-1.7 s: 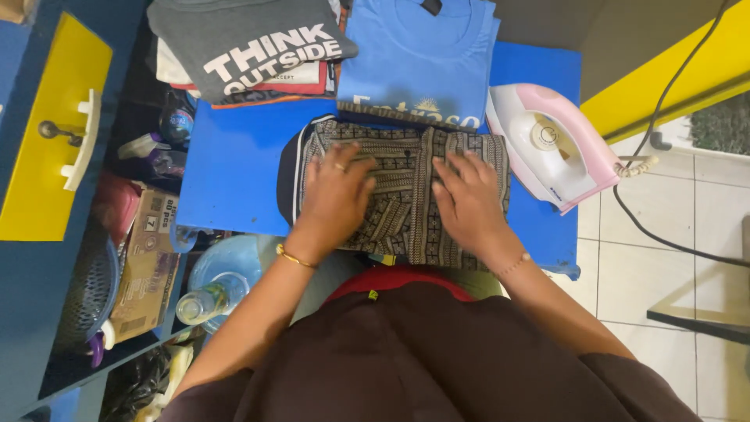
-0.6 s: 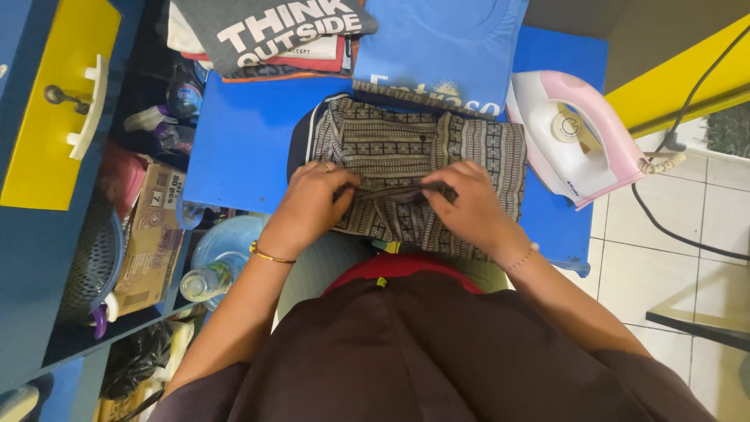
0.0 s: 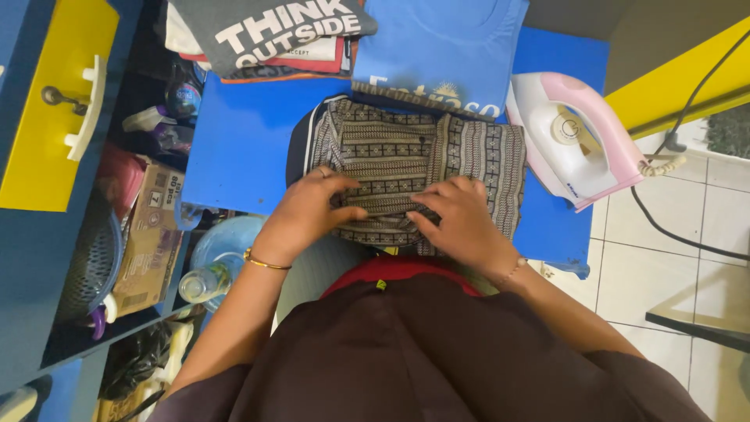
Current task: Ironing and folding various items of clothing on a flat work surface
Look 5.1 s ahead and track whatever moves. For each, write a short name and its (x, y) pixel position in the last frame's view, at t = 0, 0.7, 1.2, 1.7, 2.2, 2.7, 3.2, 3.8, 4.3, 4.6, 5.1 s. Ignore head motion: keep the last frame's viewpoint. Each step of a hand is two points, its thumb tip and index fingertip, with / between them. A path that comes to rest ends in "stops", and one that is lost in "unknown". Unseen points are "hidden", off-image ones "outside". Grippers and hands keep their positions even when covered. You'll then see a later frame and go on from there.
left hand: (361, 211)/(360, 187) (363, 163)/(362, 162) (360, 182)/(363, 178) (357, 205)/(367, 174) (386, 229)/(389, 215) (385, 232)/(384, 206) (358, 218)/(366, 214) (381, 209)/(389, 186) (418, 213)/(431, 193) (405, 226)/(426, 216) (442, 218)/(444, 189)
right hand: (412, 214)/(414, 201) (427, 187)/(430, 188) (411, 193)/(408, 184) (409, 196)/(409, 173) (408, 178)/(408, 172) (385, 186)/(379, 172) (366, 203)/(363, 186) (432, 188)/(443, 157) (436, 191)/(444, 161) (436, 203)/(438, 173) (453, 161)/(454, 138)

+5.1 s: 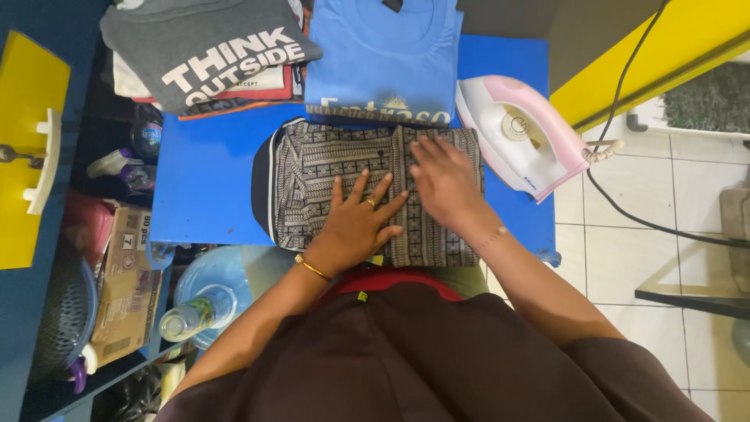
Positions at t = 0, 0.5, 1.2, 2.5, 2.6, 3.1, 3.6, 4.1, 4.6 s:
brown patterned shirt with black collar: (370, 192) (372, 191) (374, 193) (328, 186) (330, 186) (374, 193) (365, 187) stops
left hand: (406, 225)/(407, 196) (405, 226)/(404, 191) (406, 225)/(407, 191) (289, 181)/(302, 173) (293, 182)/(310, 180) (343, 179)/(342, 165) (331, 190)/(331, 156) stops
right hand: (411, 169)/(409, 146) (467, 173)/(471, 154) (450, 194)/(462, 182) (363, 167)/(382, 135) (372, 170)/(400, 140) (416, 185)/(438, 138) (351, 202)/(351, 172) (420, 138)/(424, 131) (394, 146)/(398, 128)

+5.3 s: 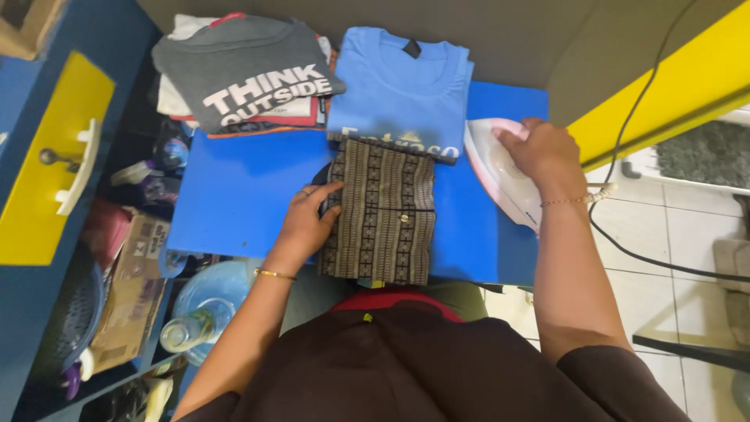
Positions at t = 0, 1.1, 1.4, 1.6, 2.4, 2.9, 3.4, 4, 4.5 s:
brown patterned shirt with black collar: (377, 212) (372, 212) (374, 199) (373, 201) (374, 213) (377, 215) (376, 220) (375, 196) (372, 202)
pink and white electric iron: (520, 171) (455, 206) (408, 241) (423, 244) (479, 204) (525, 204) (524, 176) stops
left hand: (338, 208)/(342, 183) (329, 204)/(334, 184) (322, 205)/(332, 183) (320, 204)/(332, 183) (329, 197)/(334, 182) (343, 190)/(320, 155) (345, 191)/(336, 168) (335, 184)/(345, 154) (302, 184)/(321, 177)
right hand: (501, 131)/(525, 122) (424, 183)/(434, 165) (365, 249)/(366, 222) (386, 255)/(390, 227) (445, 181)/(459, 173) (502, 178)/(514, 169) (489, 147)/(502, 130) (410, 201)/(417, 183) (373, 260)/(375, 242)

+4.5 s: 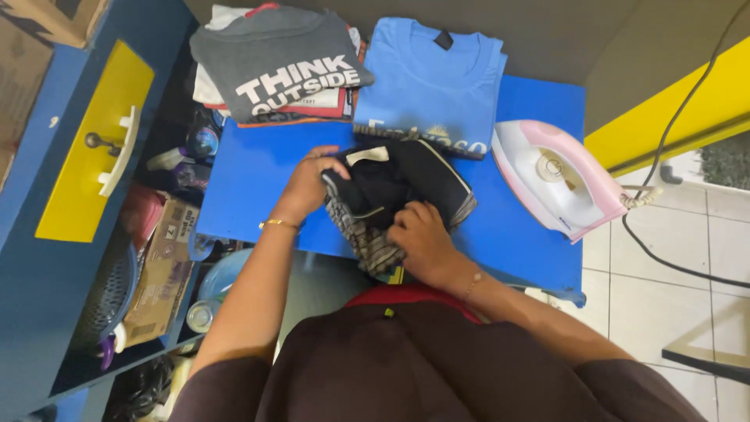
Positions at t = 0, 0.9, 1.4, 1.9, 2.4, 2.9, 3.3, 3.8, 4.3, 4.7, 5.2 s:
brown patterned shirt with black collar: (396, 197) (390, 204) (408, 218) (410, 215) (421, 212) (419, 212) (415, 215) (410, 207) (410, 218) (418, 216) (419, 215)
pink and white electric iron: (558, 177) (558, 177) (558, 177) (558, 177) (558, 177) (557, 176) (453, 218) (467, 239) (476, 211) (572, 215) (562, 166)
left hand: (327, 176)/(346, 170) (352, 252)/(365, 249) (366, 235)/(371, 209) (401, 236)/(387, 194) (380, 227)/(371, 189) (366, 228)/(346, 184) (374, 244)/(344, 190) (371, 242)/(345, 189) (372, 241)/(354, 188) (373, 213)/(339, 184) (379, 205)/(359, 192)
right hand: (393, 255)/(396, 237) (434, 183)/(440, 171) (464, 214)/(472, 213) (424, 208)/(441, 172) (514, 152)/(528, 129) (556, 142)/(580, 149) (435, 212)/(448, 188) (453, 233)/(460, 216) (453, 205)/(472, 189) (553, 188)/(572, 186) (526, 153)/(543, 129)

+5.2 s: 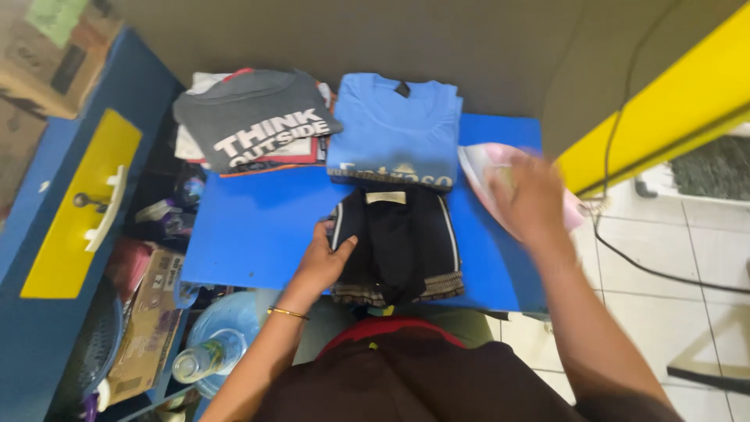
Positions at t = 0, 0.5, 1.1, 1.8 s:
brown patterned shirt with black collar: (396, 246) (397, 247) (402, 120) (389, 121)
left hand: (357, 239)/(338, 228) (361, 239)/(346, 219) (349, 119)/(340, 79) (375, 136)/(364, 108)
right hand: (486, 181)/(499, 159) (429, 257)/(438, 250) (433, 139)/(471, 105) (391, 120)/(407, 95)

